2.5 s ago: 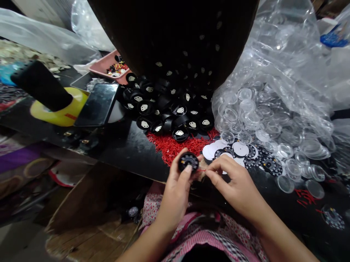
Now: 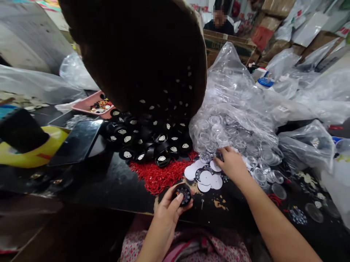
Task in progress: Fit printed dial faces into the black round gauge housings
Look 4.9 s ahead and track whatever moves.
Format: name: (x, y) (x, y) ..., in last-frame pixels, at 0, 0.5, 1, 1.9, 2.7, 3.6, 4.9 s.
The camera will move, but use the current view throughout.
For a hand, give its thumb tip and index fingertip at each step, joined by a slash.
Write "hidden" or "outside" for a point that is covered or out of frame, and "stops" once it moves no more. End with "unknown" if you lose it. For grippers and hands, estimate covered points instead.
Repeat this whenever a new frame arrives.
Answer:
black round gauge housing: (182, 195) (184, 192) (193, 199) hidden hidden hidden hidden
black round gauge housing: (141, 156) (141, 156) (141, 156) (141, 156) (133, 158) (184, 196) (188, 193)
black printed dial face: hidden hidden hidden hidden hidden (205, 177) (191, 191)
clear round plastic cover: (220, 155) (185, 181) (194, 198) hidden hidden hidden hidden
left hand: (183, 190)/(182, 185) (177, 185)/(186, 180) (193, 198)/(192, 181) (135, 181)/(132, 168) (138, 166)/(139, 158) (178, 193)/(184, 184) (187, 197)/(189, 183)
right hand: (219, 156)/(218, 151) (196, 191)/(188, 184) (195, 181)/(193, 188) (174, 204)/(171, 211) (180, 202)/(176, 200) (207, 180)/(207, 170) (193, 189)/(196, 184)

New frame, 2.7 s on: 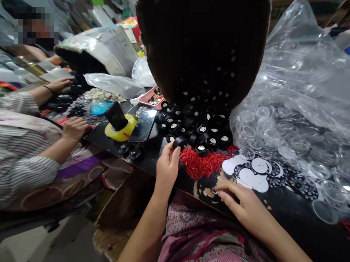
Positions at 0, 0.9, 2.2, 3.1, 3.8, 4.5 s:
black round gauge housing: (179, 143) (223, 186) (227, 184) (203, 179) (216, 173) (221, 178)
black printed dial face: hidden (245, 173) (231, 183) (204, 179) (217, 173) (224, 179)
small red gauge needle: hidden hidden hidden (220, 173) (220, 178) (225, 182)
left hand: (182, 149)/(183, 143) (217, 181)/(223, 174) (227, 188)/(228, 174) (202, 176)/(204, 171) (215, 174)/(211, 163) (225, 182)/(222, 173)
right hand: (220, 191)/(215, 187) (247, 176)/(248, 165) (234, 181)/(237, 178) (220, 170)/(222, 173) (225, 179)/(223, 184) (229, 182)/(232, 190)

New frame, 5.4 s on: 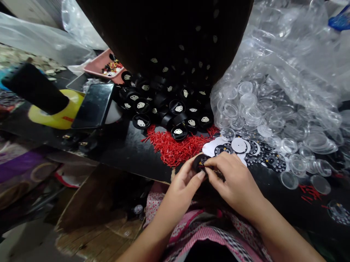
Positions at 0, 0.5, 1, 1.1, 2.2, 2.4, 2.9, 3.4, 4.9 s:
black round gauge housing: (179, 132) (179, 132) (179, 132) (179, 132) (179, 132) (177, 133) (195, 174) (193, 170) (203, 171)
black printed dial face: hidden hidden (222, 153) (222, 153) (222, 153) (222, 153) (222, 153) (221, 152) (205, 171)
clear round plastic cover: hidden hidden (244, 110) (230, 128) hidden hidden hidden hidden hidden
small red gauge needle: (203, 166) (201, 163) (198, 160) (199, 158) hidden hidden hidden hidden hidden
left hand: (203, 169)/(203, 155) (199, 163)/(199, 152) (192, 158)/(195, 150) (193, 155)/(200, 151) (152, 173)/(148, 157) (186, 136)/(175, 120) (194, 176)/(195, 161) (185, 163)/(190, 161) (206, 174)/(206, 163)
right hand: (210, 168)/(206, 168) (211, 154)/(211, 159) (251, 110)/(246, 105) (237, 130)/(231, 123) (188, 175)/(188, 182) (195, 175)/(195, 183) (200, 175)/(201, 173) (224, 154)/(218, 147) (213, 170)/(207, 163)

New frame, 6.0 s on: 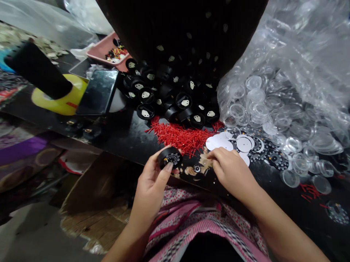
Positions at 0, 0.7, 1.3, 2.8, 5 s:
black round gauge housing: (170, 159) (185, 156) (200, 155) (204, 156) hidden
black printed dial face: (171, 159) (187, 156) (201, 155) (203, 157) hidden
left hand: (173, 163)/(170, 150) (188, 156)/(193, 152) (202, 160)/(202, 150) (195, 157)/(199, 148) (211, 183)/(216, 166)
right hand: (214, 160)/(208, 160) (203, 160)/(203, 160) (207, 161)/(207, 167) (226, 129)/(222, 127) (181, 183)/(185, 147)

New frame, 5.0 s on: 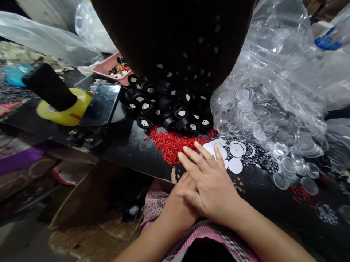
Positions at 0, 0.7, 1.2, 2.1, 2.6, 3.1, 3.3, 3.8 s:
black round gauge housing: (145, 122) (142, 124) (165, 155) (194, 162) (204, 166) (186, 175) (177, 169) (181, 162)
black printed dial face: hidden hidden hidden (214, 165) (207, 167) (189, 175) (178, 169) (182, 162)
left hand: (208, 187)/(212, 171) (147, 127)/(142, 125) (163, 153)/(163, 148) (189, 158)/(197, 152) (203, 167)/(205, 156) (189, 178)/(189, 166) (178, 170)/(179, 163) (182, 162)/(187, 157)
right hand: (180, 185)/(183, 153) (196, 187)/(188, 182) (218, 160)/(216, 151) (217, 161)/(214, 156) (210, 161)/(212, 160) (201, 168)/(200, 169) (197, 155)/(198, 157) (198, 165)/(199, 165)

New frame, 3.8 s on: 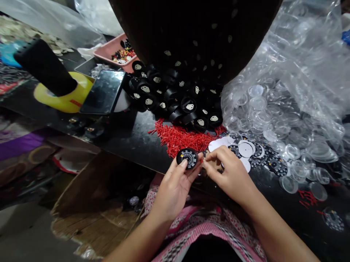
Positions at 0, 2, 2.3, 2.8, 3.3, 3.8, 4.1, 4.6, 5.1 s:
black round gauge housing: (187, 159) (246, 168) (221, 168) (184, 156) (186, 156) (198, 156) (204, 157) (210, 154) (209, 160)
black printed dial face: (188, 158) (209, 162) (200, 162) (178, 156) (186, 158) (193, 157) (197, 159) (208, 156) hidden
small red gauge needle: (203, 161) (232, 171) (308, 195) hidden hidden hidden hidden hidden hidden
small red gauge needle: hidden hidden hidden hidden (199, 158) (207, 160) (209, 162) (209, 161) (209, 168)
left hand: (188, 158)/(194, 153) (213, 167)/(214, 158) (201, 162)/(199, 154) (179, 156)/(182, 151) (184, 158)/(188, 152) (193, 158)/(199, 152) (196, 159)/(199, 151) (208, 160)/(208, 148) (207, 168)/(208, 155)
right hand: (204, 163)/(205, 163) (239, 174)/(240, 177) (311, 197)/(307, 197) (203, 156)/(202, 159) (204, 156)/(207, 161) (211, 160)/(212, 165) (213, 162)/(214, 165) (214, 161)/(213, 167) (214, 166)/(214, 174)

